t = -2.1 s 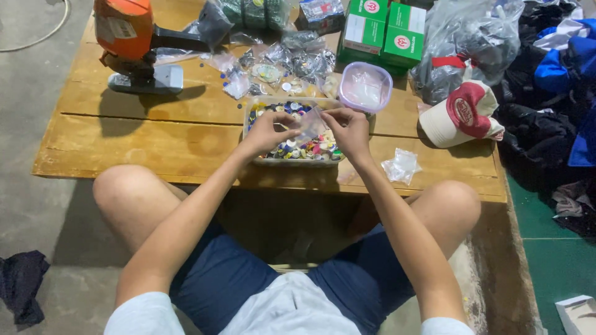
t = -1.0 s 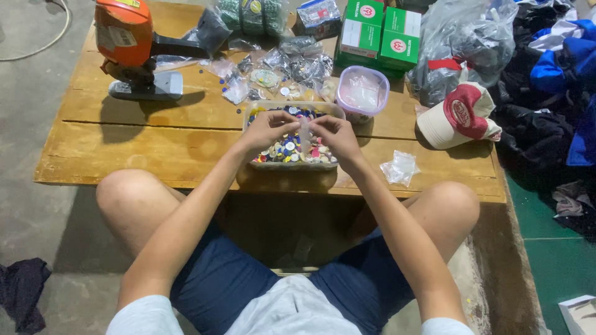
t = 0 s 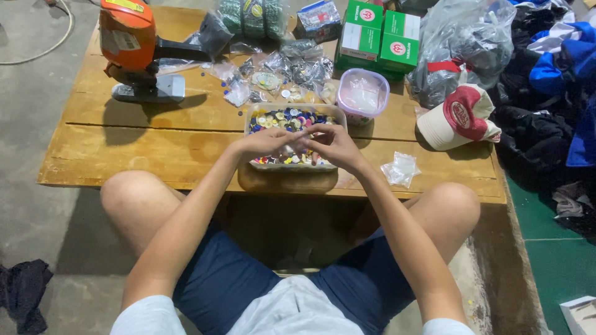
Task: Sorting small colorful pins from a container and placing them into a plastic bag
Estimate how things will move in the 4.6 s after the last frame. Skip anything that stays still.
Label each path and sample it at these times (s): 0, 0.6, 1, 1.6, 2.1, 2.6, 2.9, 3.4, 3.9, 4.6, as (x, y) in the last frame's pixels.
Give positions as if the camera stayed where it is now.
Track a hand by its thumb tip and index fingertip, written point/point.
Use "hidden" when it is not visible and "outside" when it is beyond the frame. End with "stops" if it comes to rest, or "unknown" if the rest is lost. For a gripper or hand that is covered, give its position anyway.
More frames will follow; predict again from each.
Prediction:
small clear plastic bag: (294, 145) (275, 133) (276, 127) (270, 128) (270, 128) (276, 130) (275, 128) (271, 128) (275, 133) (279, 135)
left hand: (302, 134)/(304, 151) (289, 138)/(280, 126) (290, 128)/(277, 113) (277, 123)/(273, 118) (274, 123)/(274, 121) (282, 127)/(282, 125) (276, 122)/(279, 121) (272, 121)/(275, 124) (282, 129)/(283, 131) (285, 129)/(287, 130)
right hand: (303, 142)/(298, 133) (306, 152)/(307, 141) (310, 143)/(310, 139) (285, 154)/(282, 155) (319, 134)/(312, 127) (305, 140)/(290, 131) (306, 140)/(297, 136) (296, 150)/(293, 153) (307, 143)/(301, 135) (294, 156)/(292, 148)

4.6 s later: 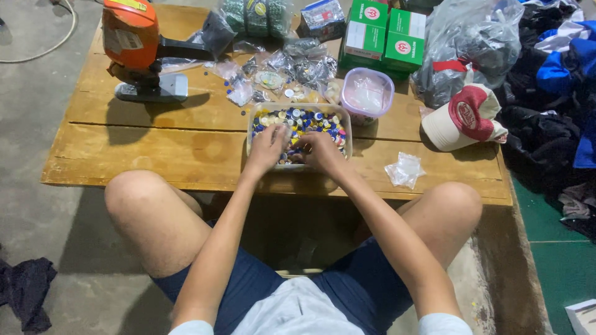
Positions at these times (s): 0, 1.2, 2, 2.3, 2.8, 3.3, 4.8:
left hand: (287, 130)/(289, 131) (301, 148)/(296, 130) (286, 129)/(287, 130) (293, 132)/(293, 136) (304, 149)/(290, 124) (290, 146)/(291, 124) (290, 143)/(292, 137)
right hand: (296, 157)/(294, 149) (311, 137)/(298, 126) (305, 153)/(300, 147) (296, 153)/(294, 145) (296, 149)/(294, 141) (300, 147)/(295, 137) (294, 144)/(291, 135)

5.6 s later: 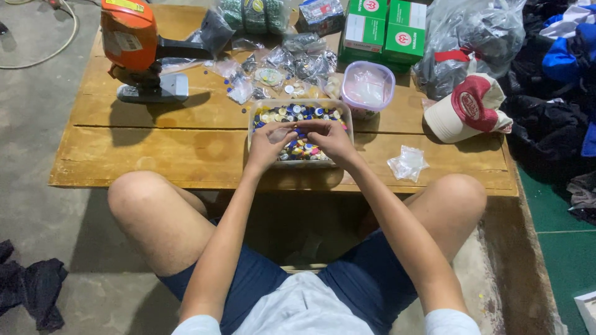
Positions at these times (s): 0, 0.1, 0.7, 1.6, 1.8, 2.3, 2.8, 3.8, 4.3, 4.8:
small clear plastic bag: (278, 135) (279, 137) (280, 138) (280, 139) (280, 139) (283, 139) (288, 143) (290, 135) (275, 121) (282, 131)
left hand: (299, 135)/(296, 124) (299, 136)/(298, 127) (297, 135)/(298, 128) (297, 136)/(297, 129) (296, 134)/(299, 129) (300, 141)/(299, 132) (294, 149)/(298, 138) (298, 146)/(295, 120) (288, 119)/(277, 109) (293, 132)/(283, 132)
right hand: (307, 135)/(297, 121) (303, 138)/(299, 122) (300, 134)/(299, 124) (299, 137)/(298, 126) (299, 137)/(300, 128) (300, 133)/(301, 126) (294, 144)/(291, 139) (297, 135)/(299, 132) (301, 131)/(296, 125) (296, 150)/(293, 143)

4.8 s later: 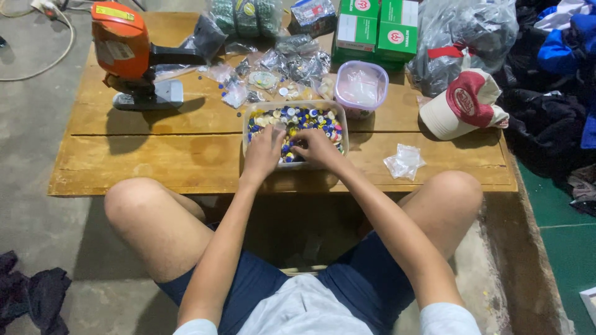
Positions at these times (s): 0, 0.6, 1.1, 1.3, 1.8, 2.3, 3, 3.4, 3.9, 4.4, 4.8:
left hand: (288, 134)/(279, 134) (282, 125)/(284, 127) (301, 141)/(284, 123) (300, 143)/(284, 126) (300, 145)/(288, 125) (302, 146)/(289, 125) (301, 143)/(293, 126) (284, 129)/(276, 129) (288, 131)/(286, 136) (286, 128)/(280, 138) (292, 132)/(279, 126)
right hand: (292, 152)/(289, 145) (301, 130)/(299, 125) (303, 124)/(299, 121) (301, 130)/(297, 122) (302, 127)/(300, 117) (305, 129)/(303, 121) (301, 125)/(289, 116) (320, 134)/(322, 125) (306, 135)/(292, 125) (306, 136)/(297, 129) (298, 148)/(296, 144)

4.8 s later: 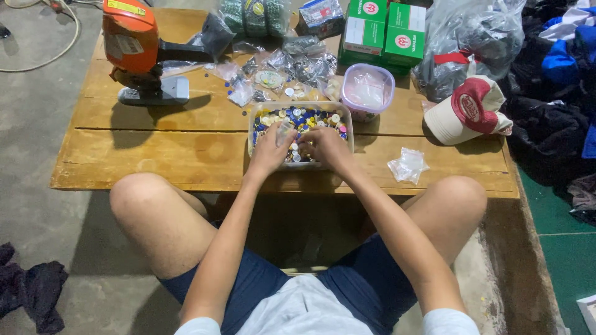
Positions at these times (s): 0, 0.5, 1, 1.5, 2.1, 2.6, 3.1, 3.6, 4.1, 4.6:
left hand: (298, 131)/(285, 125) (298, 130)/(289, 126) (298, 135)/(288, 128) (300, 129)/(288, 117) (299, 139)/(291, 118) (299, 136)/(290, 119) (297, 135)/(287, 116) (298, 135)/(285, 118) (304, 146)/(298, 124) (305, 141)/(305, 125)
right hand: (302, 147)/(300, 143) (302, 142)/(297, 136) (307, 144)/(304, 141) (310, 148)/(308, 144) (298, 139)/(301, 128) (298, 142)/(300, 132) (300, 134)/(299, 126) (299, 133)/(297, 124) (304, 134)/(298, 125) (303, 130)/(298, 121)

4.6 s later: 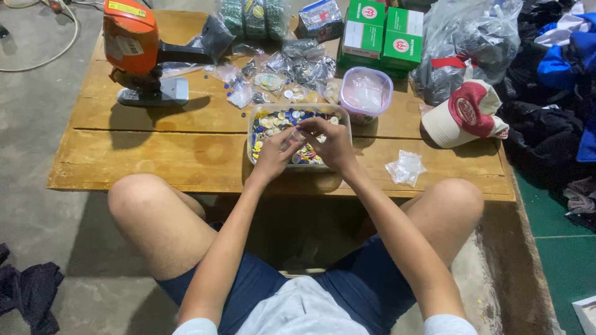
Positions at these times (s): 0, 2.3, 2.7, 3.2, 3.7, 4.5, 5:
small clear plastic bag: (293, 138) (278, 131) (276, 120) (280, 120) (280, 121) (282, 122) (287, 124)
left hand: (304, 144)/(303, 128) (295, 137)/(281, 123) (290, 125)/(276, 128) (292, 125)/(279, 128) (297, 121)/(289, 124) (293, 133)/(281, 124) (290, 136)/(287, 125)
right hand: (302, 133)/(297, 124) (336, 132)/(329, 124) (318, 131)/(319, 120) (308, 123)/(310, 116) (310, 134)/(304, 125) (312, 147)/(311, 137) (319, 144)/(318, 137)

